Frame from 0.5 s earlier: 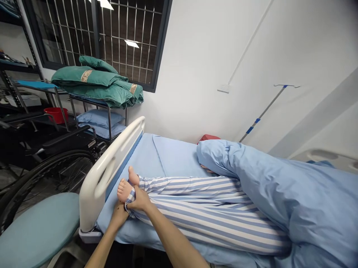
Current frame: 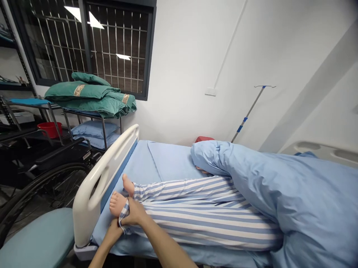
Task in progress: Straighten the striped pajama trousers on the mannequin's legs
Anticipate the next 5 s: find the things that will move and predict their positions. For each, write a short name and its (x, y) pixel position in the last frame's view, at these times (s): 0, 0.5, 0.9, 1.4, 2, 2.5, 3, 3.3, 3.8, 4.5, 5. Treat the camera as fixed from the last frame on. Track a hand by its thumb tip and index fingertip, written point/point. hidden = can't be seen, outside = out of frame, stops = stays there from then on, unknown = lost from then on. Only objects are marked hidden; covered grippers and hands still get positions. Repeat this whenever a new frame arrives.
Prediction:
mannequin's left leg in striped pajamas: (190, 222) (179, 220) (175, 218) (173, 221) (173, 221) (171, 221) (173, 224) (184, 227) (189, 228) (186, 231) (179, 224)
left hand: (126, 219)/(126, 215) (124, 227)/(123, 218) (114, 224)/(115, 222) (116, 223)/(111, 216) (110, 218)/(109, 218) (149, 200)/(149, 200) (148, 201)/(148, 203) (150, 199)/(148, 201) (149, 199)/(148, 201) (148, 199)/(147, 203) (149, 190)/(149, 179)
right hand: (120, 222)/(126, 203) (175, 207)/(174, 200) (214, 204)/(211, 202) (207, 209)/(205, 211) (207, 210)/(206, 212) (208, 210)/(205, 212) (205, 209)/(203, 212) (181, 202)/(179, 205) (142, 176)/(142, 182) (141, 182)/(140, 184) (168, 192)/(166, 193)

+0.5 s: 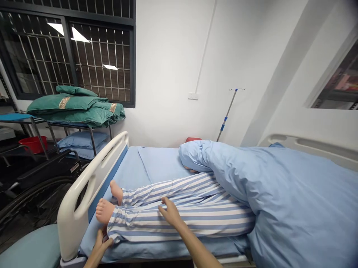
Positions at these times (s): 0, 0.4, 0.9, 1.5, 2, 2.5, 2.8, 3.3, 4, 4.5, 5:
mannequin's left leg in striped pajamas: (171, 223) (166, 221) (165, 224) (165, 225) (163, 225) (166, 227) (176, 229) (180, 229) (178, 233) (171, 226) (171, 226)
mannequin's right leg in striped pajamas: (168, 189) (168, 189) (168, 189) (168, 189) (168, 189) (168, 189) (168, 189) (168, 187) (168, 189) (170, 188) (169, 176)
left hand: (113, 236)/(111, 227) (101, 233)/(103, 232) (103, 232)/(99, 225) (96, 227)/(95, 227) (137, 205)/(137, 205) (136, 205)/(137, 208) (138, 204)/(137, 206) (137, 203)/(136, 206) (137, 204)/(136, 208) (138, 195)/(138, 185) (136, 174)/(137, 171)
right hand: (161, 207)/(160, 201) (194, 199)/(192, 198) (191, 205)/(190, 208) (191, 206)/(190, 208) (191, 206)/(190, 208) (189, 206)/(188, 208) (166, 202)/(165, 205) (130, 182)/(130, 187) (129, 188)/(128, 190) (155, 194)/(153, 196) (169, 194)/(167, 191)

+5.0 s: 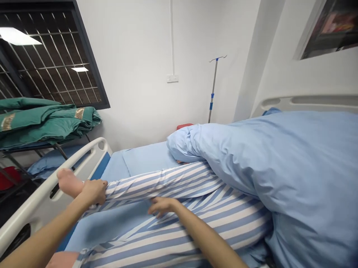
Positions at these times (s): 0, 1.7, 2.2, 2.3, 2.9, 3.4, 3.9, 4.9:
mannequin's right leg in striped pajamas: (154, 184) (160, 176) (163, 168) (167, 165) (170, 159) (160, 174) (168, 162) (162, 173)
right hand: (152, 214)/(151, 208) (164, 185)/(163, 185) (168, 181)/(167, 181) (172, 180)/(170, 176) (180, 176)/(178, 172) (164, 187)/(165, 188) (169, 180)/(169, 175) (166, 186)/(161, 187)

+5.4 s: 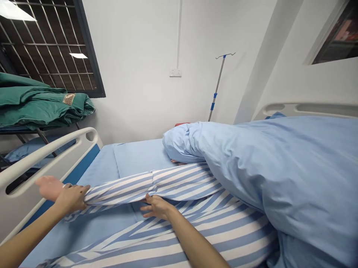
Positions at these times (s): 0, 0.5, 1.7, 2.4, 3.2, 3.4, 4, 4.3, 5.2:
mannequin's left leg in striped pajamas: (157, 247) (157, 247) (157, 247) (157, 247) (155, 240) (152, 241) (158, 243) (154, 240) (168, 216)
mannequin's right leg in striped pajamas: (147, 185) (141, 188) (126, 195) (121, 221) stops
left hand: (84, 202)/(89, 192) (86, 210)/(91, 199) (85, 211)/(91, 199) (78, 242)/(92, 217) outside/(78, 261) outside/(78, 260) outside/(78, 262) outside/(74, 265) outside/(105, 249)
right hand: (147, 194)/(144, 199) (141, 208)/(142, 208) (131, 192)/(131, 187) (159, 217)/(156, 217) unknown

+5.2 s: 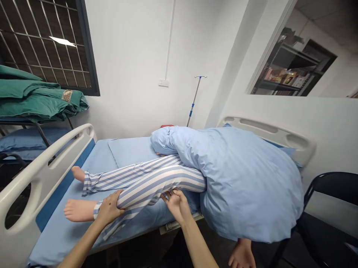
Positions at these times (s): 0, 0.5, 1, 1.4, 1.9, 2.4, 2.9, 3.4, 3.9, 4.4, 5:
mannequin's left leg in striped pajamas: (154, 185) (159, 182) (152, 187) (141, 200) (142, 196) (162, 179) (159, 181) (142, 197) (141, 196) (159, 176) (158, 179)
left hand: (120, 208)/(122, 191) (131, 207)/(131, 198) (110, 205)/(116, 190) (92, 217)/(105, 199) (96, 217)/(107, 197) (136, 204)/(134, 194) (126, 205)/(128, 192) (94, 209)/(106, 193) (95, 215)/(105, 198) (131, 205)/(133, 195) (127, 204)/(129, 193)
right hand: (174, 192)/(175, 190) (175, 190)/(177, 191) (173, 195)/(174, 195) (159, 208)/(160, 208) (167, 202)/(167, 202) (189, 181)/(181, 180) (183, 185)/(178, 184) (160, 204)/(161, 204) (165, 205)/(167, 204) (182, 184)/(178, 182) (178, 186)/(176, 183)

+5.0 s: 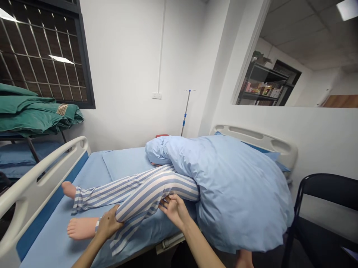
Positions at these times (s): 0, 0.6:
mannequin's left leg in striped pajamas: (152, 191) (134, 212)
left hand: (119, 221)/(122, 208) (75, 240)/(88, 223)
right hand: (170, 196)/(168, 194) (150, 217)/(151, 217)

